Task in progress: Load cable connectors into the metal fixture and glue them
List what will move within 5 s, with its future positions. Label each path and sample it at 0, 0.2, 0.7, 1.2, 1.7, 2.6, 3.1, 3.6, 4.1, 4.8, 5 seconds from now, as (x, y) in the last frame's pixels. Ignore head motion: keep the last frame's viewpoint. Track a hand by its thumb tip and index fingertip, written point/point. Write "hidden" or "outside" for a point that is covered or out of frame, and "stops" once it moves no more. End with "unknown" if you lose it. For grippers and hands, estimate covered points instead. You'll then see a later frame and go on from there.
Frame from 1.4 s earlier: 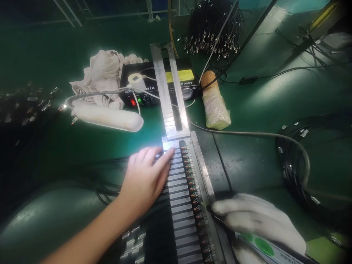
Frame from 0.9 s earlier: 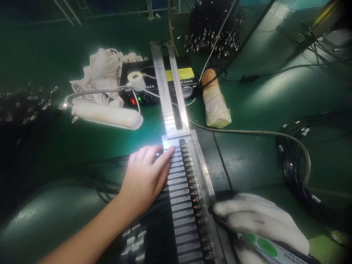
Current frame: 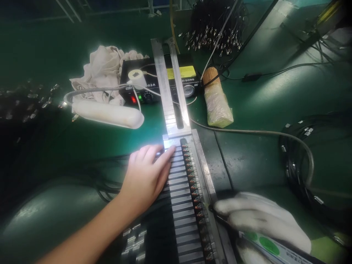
glue dispenser pen with green stickers: (264, 244) (263, 242) (269, 261) (269, 259) (271, 263) (270, 258) outside outside outside outside outside
right hand: (236, 230)/(230, 230) (235, 223)/(229, 224) (244, 253)/(236, 249) (239, 239)/(232, 241) (245, 249)/(235, 244) (237, 235)/(229, 235) outside/(238, 258) outside/(241, 260) outside/(243, 261) (251, 263)/(238, 250) outside/(243, 254)

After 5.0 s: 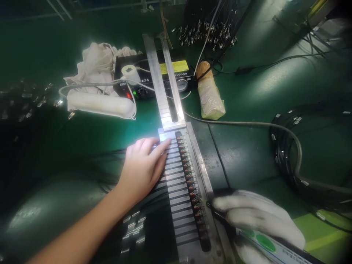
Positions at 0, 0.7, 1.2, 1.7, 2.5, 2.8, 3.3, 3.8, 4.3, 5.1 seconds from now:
glue dispenser pen with green stickers: (261, 241) (264, 253) (266, 255) (267, 255) (266, 254) (264, 252) (267, 254) outside outside outside
right hand: (250, 246)/(230, 227) (241, 253)/(232, 239) (238, 246)/(232, 240) (241, 249)/(231, 238) (237, 243)/(231, 237) (237, 241)/(231, 236) (234, 238)/(229, 236) outside/(242, 248) (239, 260)/(234, 252) (242, 258)/(237, 258)

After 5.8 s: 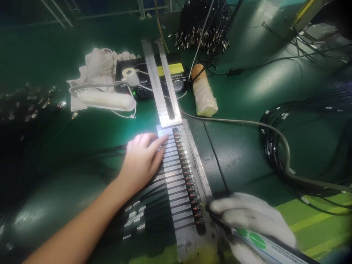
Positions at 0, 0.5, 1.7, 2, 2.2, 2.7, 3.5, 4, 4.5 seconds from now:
glue dispenser pen with green stickers: (257, 241) (259, 241) (268, 257) (266, 253) (266, 253) (270, 259) (265, 252) outside outside
right hand: (230, 232)/(224, 225) (231, 232)/(224, 223) (237, 242)/(231, 240) (232, 240)/(225, 234) (234, 237)/(229, 235) (236, 244)/(231, 239) (234, 236)/(227, 235) outside/(241, 255) (243, 258)/(234, 250)

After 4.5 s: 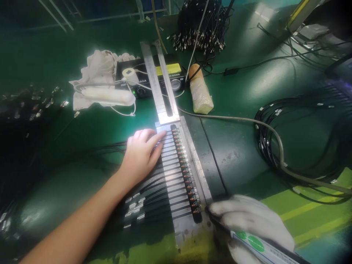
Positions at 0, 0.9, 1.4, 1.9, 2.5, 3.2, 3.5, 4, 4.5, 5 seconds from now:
glue dispenser pen with green stickers: (257, 243) (259, 248) (256, 243) (258, 244) outside (264, 259) (265, 263) (263, 260) (263, 255) (291, 247)
right hand: (231, 235)/(224, 229) (237, 242)/(230, 233) (235, 236)/(227, 229) (230, 232)/(224, 229) (240, 261)/(232, 247) (239, 250)/(230, 241) (244, 257)/(233, 246) (241, 251)/(231, 236) (238, 241)/(229, 233) (252, 237)/(242, 227)

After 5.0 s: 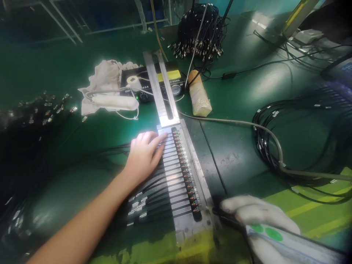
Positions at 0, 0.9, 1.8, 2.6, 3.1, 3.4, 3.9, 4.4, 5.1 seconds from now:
glue dispenser pen with green stickers: (281, 238) (281, 175) (296, 184) outside outside outside outside outside (271, 260)
black cable with metal connector: hidden hidden hidden (157, 253) (159, 259) (161, 260) (158, 263) outside (155, 259)
left hand: (163, 145)/(166, 137) (163, 197)/(165, 202) (151, 207)/(157, 217) (163, 255)/(177, 253) (161, 258)/outside (164, 258)/outside (158, 263)/outside outside (157, 261)/outside
right hand: (245, 230)/(237, 221) (278, 163)/(259, 164) (270, 172)/(256, 167) (201, 243)/(209, 233) outside/(211, 254) (200, 257)/(208, 244) outside/(206, 255) outside/(205, 253) (197, 249)/(201, 222)

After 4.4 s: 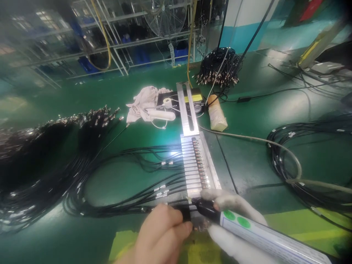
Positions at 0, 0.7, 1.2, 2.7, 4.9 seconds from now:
glue dispenser pen with green stickers: (267, 234) (269, 225) (265, 219) (310, 167) (330, 106)
tape-wrapped brown cover tube: (217, 113) (217, 113) (217, 113) (217, 113) (222, 156)
black cable with metal connector: (180, 224) (181, 220) (181, 209) hidden hidden
left hand: (179, 232)/(188, 233) (181, 224)/(192, 229) (187, 216)/(191, 219) (177, 164)/(180, 165) (196, 177)/(208, 154)
right hand: (213, 221)/(219, 213) (213, 215)/(217, 200) (208, 205)/(214, 194) (267, 151)/(269, 146) (297, 98)/(261, 113)

